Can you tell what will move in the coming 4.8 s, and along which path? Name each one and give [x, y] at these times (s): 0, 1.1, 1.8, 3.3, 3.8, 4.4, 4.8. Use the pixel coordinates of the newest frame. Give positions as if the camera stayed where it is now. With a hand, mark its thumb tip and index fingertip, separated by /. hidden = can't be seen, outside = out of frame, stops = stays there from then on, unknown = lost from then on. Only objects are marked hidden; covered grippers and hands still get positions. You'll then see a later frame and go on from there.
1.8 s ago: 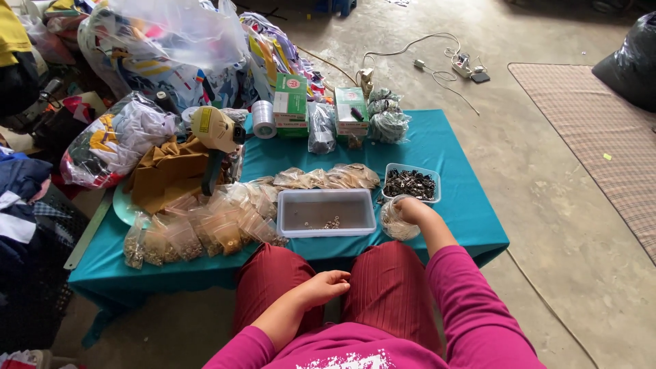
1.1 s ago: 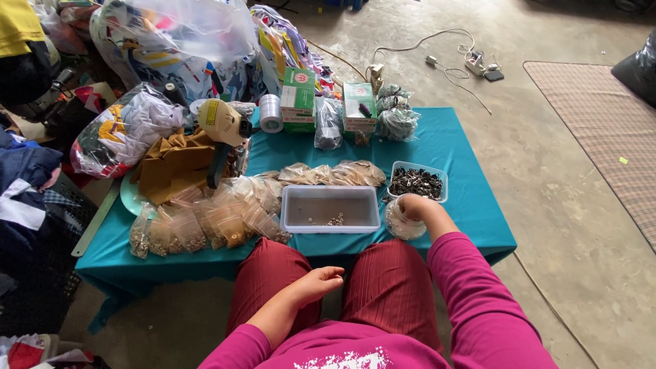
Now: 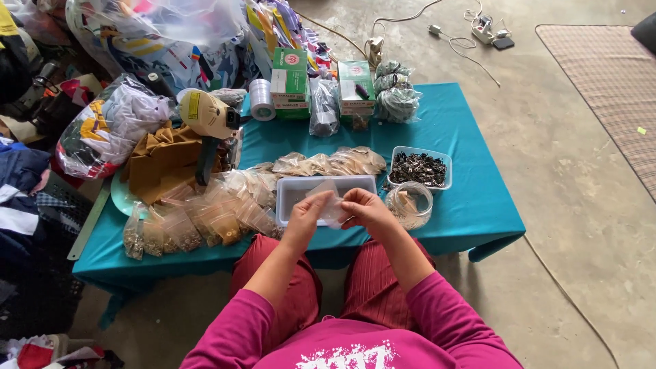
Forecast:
small clear plastic zip bag: [328, 203] [325, 199] [324, 195] [327, 273] stops
left hand: [322, 198]/[327, 188] [318, 202]/[307, 176] [337, 206]/[324, 173] [335, 284]/[340, 267] [326, 286]/[338, 267] stops
right hand: [341, 203]/[343, 200] [341, 188]/[342, 191] [343, 174]/[338, 182] [312, 207]/[308, 205] [298, 213]/[296, 216] [334, 208]/[331, 208] [335, 213]/[339, 210]

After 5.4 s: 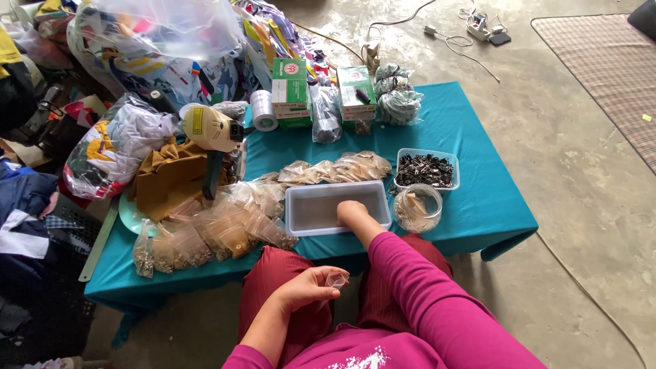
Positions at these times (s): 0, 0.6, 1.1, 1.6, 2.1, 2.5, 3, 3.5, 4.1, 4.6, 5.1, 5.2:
small clear plastic zip bag: [335, 282] [335, 281] [333, 277] [306, 203] [315, 209] stops
bunch of small metal eyelets: hidden hidden [343, 220] [351, 201] [354, 209] [337, 193] [326, 200] stops
left hand: [338, 295]/[348, 275] [338, 294]/[347, 275] [337, 286]/[344, 267] [319, 208]/[307, 191] [328, 217]/[315, 196] stops
right hand: [336, 227]/[345, 218] [338, 229]/[344, 221] [349, 219]/[344, 216] [347, 192]/[349, 190] [351, 206]/[348, 195] [339, 193]/[332, 183] [330, 200]/[321, 190] [331, 200]/[319, 190] [329, 202]/[320, 194] stops

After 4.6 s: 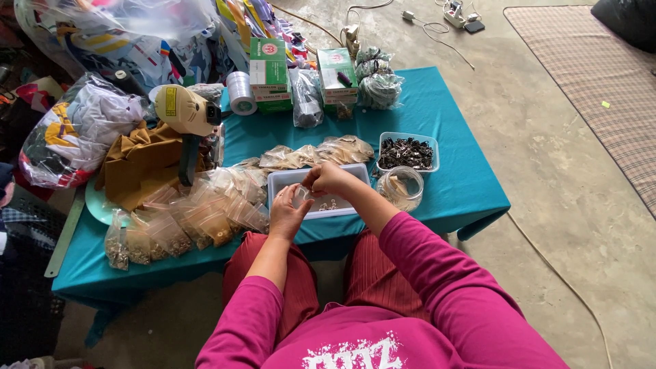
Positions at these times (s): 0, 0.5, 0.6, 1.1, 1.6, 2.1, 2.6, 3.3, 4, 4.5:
right hand: [313, 191]/[302, 185] [310, 189]/[301, 182] [311, 190]/[301, 182] [309, 193]/[301, 185] [308, 195]/[300, 186] [309, 193]/[300, 186] [308, 191]/[297, 185] [325, 183]/[315, 183] [321, 185]/[317, 184] [318, 197]/[317, 196]

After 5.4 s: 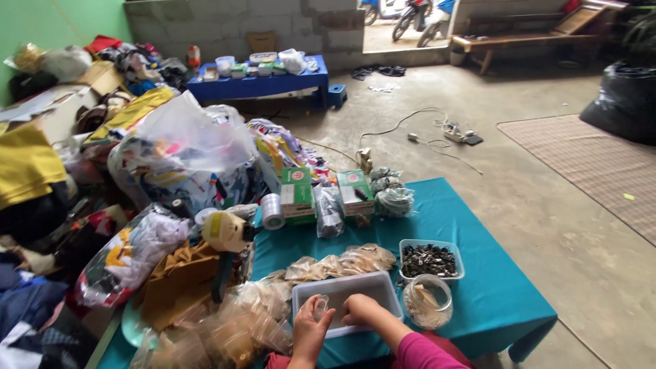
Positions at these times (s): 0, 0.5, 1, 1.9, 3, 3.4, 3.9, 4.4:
right hand: [345, 325]/[347, 320] [348, 325]/[367, 311] [346, 327]/[362, 313] [356, 306]/[354, 302] [330, 300]/[320, 295] [330, 304]/[321, 299] [329, 301]/[319, 299] [323, 293]/[316, 295]

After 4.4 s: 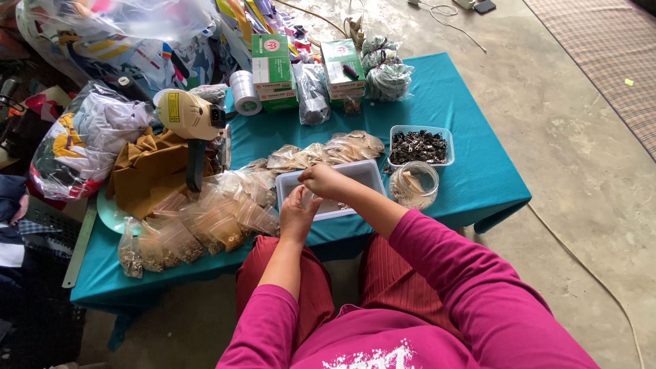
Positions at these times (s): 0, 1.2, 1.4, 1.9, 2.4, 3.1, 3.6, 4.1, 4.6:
right hand: [306, 181]/[298, 183] [328, 187]/[329, 187] [327, 191]/[328, 190] [342, 190]/[340, 191] [330, 209]/[330, 209] [332, 207]/[332, 209] [343, 208]/[356, 198] [349, 206]/[359, 193] [354, 210]/[360, 198]

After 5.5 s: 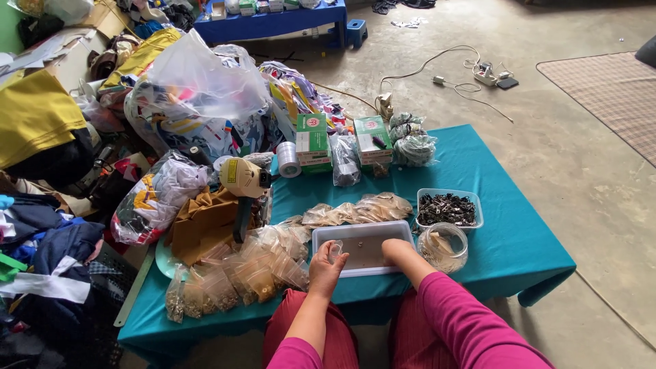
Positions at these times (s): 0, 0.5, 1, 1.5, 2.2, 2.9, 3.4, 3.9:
right hand: [382, 265]/[388, 257] [384, 279]/[395, 263] [390, 278]/[397, 265] [389, 269]/[387, 265] [377, 232]/[375, 226] [370, 246]/[367, 240] stops

